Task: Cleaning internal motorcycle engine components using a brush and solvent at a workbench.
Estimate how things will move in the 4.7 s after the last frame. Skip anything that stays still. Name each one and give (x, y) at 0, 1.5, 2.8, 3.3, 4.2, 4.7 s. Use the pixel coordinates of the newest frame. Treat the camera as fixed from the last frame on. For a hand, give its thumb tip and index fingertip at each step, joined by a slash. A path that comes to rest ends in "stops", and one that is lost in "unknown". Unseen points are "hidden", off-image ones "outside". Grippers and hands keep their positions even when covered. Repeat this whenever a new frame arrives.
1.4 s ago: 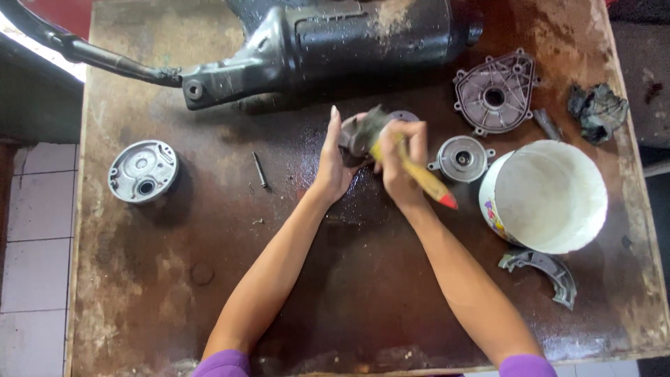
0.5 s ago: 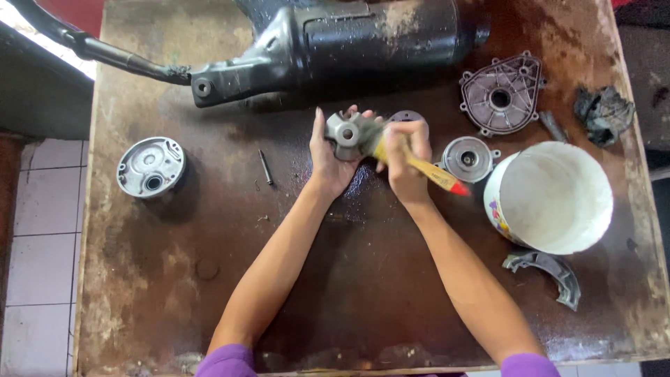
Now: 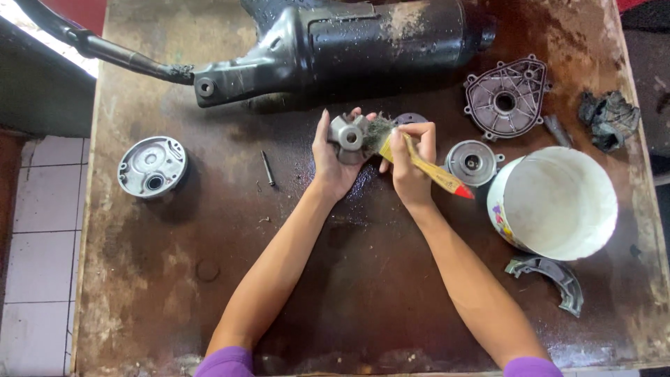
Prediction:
yellow paintbrush with red tip: (419, 162) (418, 162) (243, 195) (387, 159) (590, 65) outside
small notched metal ramp plate: (352, 138) (355, 138) (213, 210) (201, 226) (210, 235) (210, 235)
ribbed teardrop-shaped metal gearbox cover: (506, 98) (506, 98) (506, 98) (506, 98) (508, 90) (560, 95)
left hand: (322, 114)/(358, 114) (329, 111)/(364, 114) (192, 197)/(196, 186) (271, 193)/(272, 170) (505, 79)/(498, 84) (516, 73)/(524, 50)
right hand: (397, 134)/(401, 132) (393, 130)/(396, 128) (203, 192)/(210, 180) (352, 154)/(360, 146) (550, 58)/(548, 57) (647, 136)/(663, 140)

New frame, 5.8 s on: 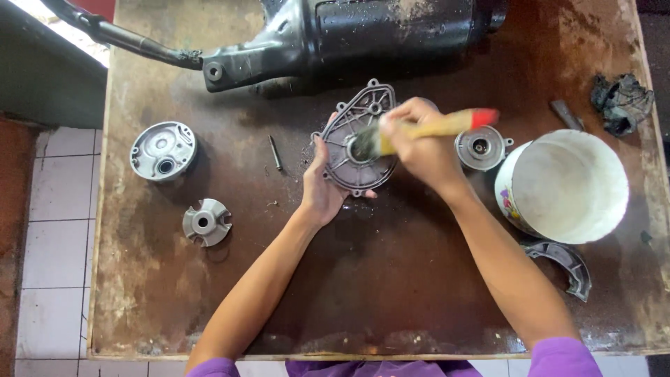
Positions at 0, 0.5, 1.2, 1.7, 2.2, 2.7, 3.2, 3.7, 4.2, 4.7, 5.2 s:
yellow paintbrush with red tip: (427, 129) (405, 144) (417, 164) (424, 170) (440, 150) (428, 128) (421, 119) (440, 125) (455, 143) (428, 156) (405, 158)
left hand: (314, 137)/(338, 115) (323, 139)/(356, 131) (308, 136)/(334, 115) (312, 137)/(334, 116) (320, 138)/(340, 117) (317, 138)/(337, 120) (319, 135)/(340, 122) (329, 144)/(349, 130) (315, 139)/(334, 128) (318, 140)/(345, 135) (319, 141)/(343, 136)
right hand: (375, 133)/(378, 134) (357, 153)/(354, 145) (390, 126)/(393, 126) (399, 133)/(399, 127) (408, 117)/(410, 112) (406, 92)/(410, 92) (396, 91)/(401, 89) (404, 99)/(412, 95) (400, 139)/(399, 137) (372, 177)/(366, 165) (352, 164)/(351, 148)

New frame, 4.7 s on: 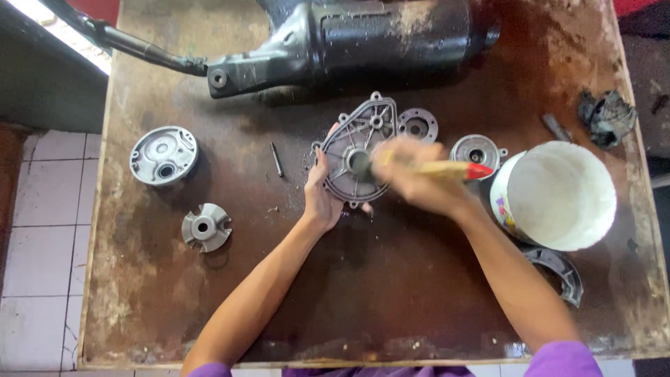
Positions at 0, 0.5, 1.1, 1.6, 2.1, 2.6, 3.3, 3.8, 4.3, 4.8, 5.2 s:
yellow paintbrush with red tip: (423, 169) (402, 170) (420, 146) (418, 145) (417, 144) (403, 159) (425, 174) (421, 186) (431, 159) (423, 136) (396, 161)
left hand: (317, 152)/(342, 147) (317, 152)/(340, 148) (323, 149)/(346, 139) (326, 152)/(346, 143) (322, 155)/(343, 140) (314, 151)/(336, 129) (311, 148)/(332, 124) (314, 149)/(333, 127) (313, 146)/(335, 125) (325, 149)/(343, 144) (319, 150)/(343, 129)
right hand: (370, 187)/(364, 176) (351, 175)/(350, 160) (366, 142)/(362, 134) (362, 164)/(357, 158) (360, 157)/(356, 155) (359, 164)/(358, 151) (395, 151)/(394, 150) (397, 150)/(395, 144) (403, 128)/(399, 119) (392, 108)/(389, 101) (363, 149)/(361, 139)

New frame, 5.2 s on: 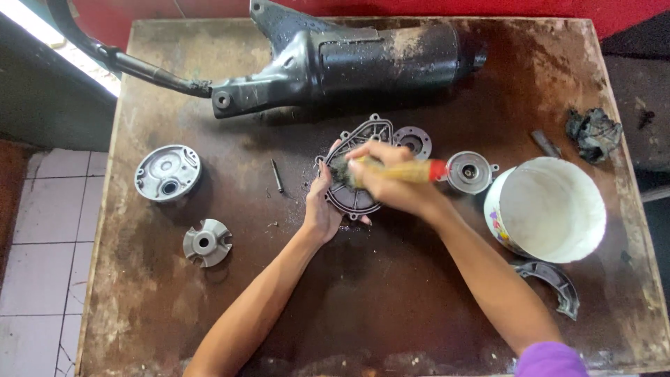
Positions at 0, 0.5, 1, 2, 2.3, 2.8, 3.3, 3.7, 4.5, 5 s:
yellow paintbrush with red tip: (389, 171) (386, 194) (411, 178) (425, 186) (428, 179) (421, 174) (446, 199) (570, 184) (392, 190) (382, 182)
ribbed teardrop-shaped metal gearbox cover: (357, 170) (358, 168) (354, 165) (349, 158) (353, 162) (351, 159) (363, 167) (364, 166) (356, 172) (355, 169)
left hand: (317, 161)/(340, 142) (320, 164)/(338, 146) (316, 161)/(333, 140) (308, 159)/(326, 136) (312, 161)/(336, 150) (311, 160)/(337, 153) (322, 157)/(345, 139) (327, 155)/(349, 136) (318, 170)/(339, 165) (318, 165)/(342, 155)
right hand: (358, 159)/(356, 150) (357, 158)/(357, 157) (397, 137)/(392, 132) (380, 164)/(380, 177) (383, 162)/(372, 164) (369, 184)/(360, 179) (406, 191)/(404, 184) (540, 178)/(539, 181) (364, 165)/(358, 160) (357, 152)/(351, 144)

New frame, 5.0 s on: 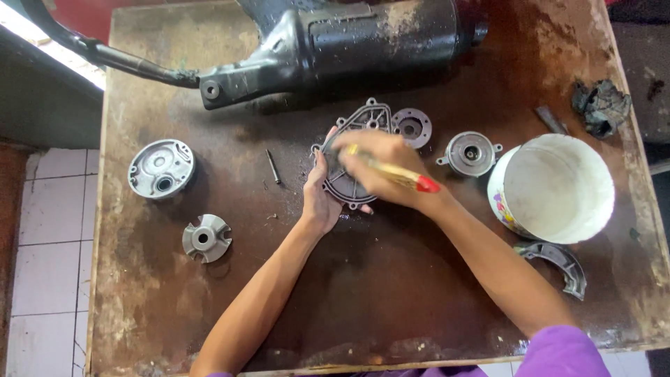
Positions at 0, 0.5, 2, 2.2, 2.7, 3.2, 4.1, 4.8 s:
yellow paintbrush with red tip: (383, 169) (403, 144) (426, 171) (426, 171) (427, 165) (447, 157) (401, 171) (428, 132)
left hand: (316, 154)/(341, 142) (317, 151)/(340, 131) (313, 153)/(328, 126) (313, 153)/(332, 128) (307, 150)/(325, 126) (306, 150)/(326, 126) stops
right hand: (356, 139)/(349, 130) (372, 120)/(365, 115) (390, 154)/(382, 148) (387, 148)/(380, 145) (390, 146)/(381, 146) (396, 149)/(387, 150) (367, 136)/(361, 130) (381, 118)/(375, 111)

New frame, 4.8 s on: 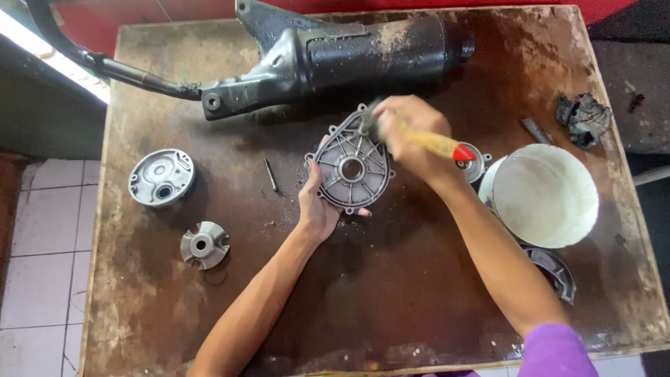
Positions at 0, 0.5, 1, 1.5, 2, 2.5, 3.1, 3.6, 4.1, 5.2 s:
yellow paintbrush with red tip: (421, 139) (424, 163) (412, 194) (405, 184) (415, 168) (417, 170) (412, 183) (406, 183) (428, 161) (568, 178)
ribbed teardrop-shaped metal gearbox cover: (351, 162) (347, 161) (348, 161) (349, 159) (347, 156) (347, 155) (346, 163) (343, 156) (351, 156) (362, 152)
left hand: (309, 159)/(328, 138) (304, 157)/(323, 133) (305, 158)/(325, 134) (310, 163)/(321, 151) (306, 156)/(325, 134) (305, 156)/(321, 133) (307, 159)/(323, 135) (302, 157)/(319, 137) (308, 155)/(327, 133) (325, 147)/(340, 125)
right hand: (377, 126)/(371, 119) (381, 156)/(373, 152) (374, 178)/(366, 173) (372, 163)/(371, 162) (379, 149)/(378, 141) (381, 153)/(378, 148) (376, 170)/(370, 168) (369, 165)/(367, 164) (386, 141)/(386, 135) (537, 164)/(543, 178)

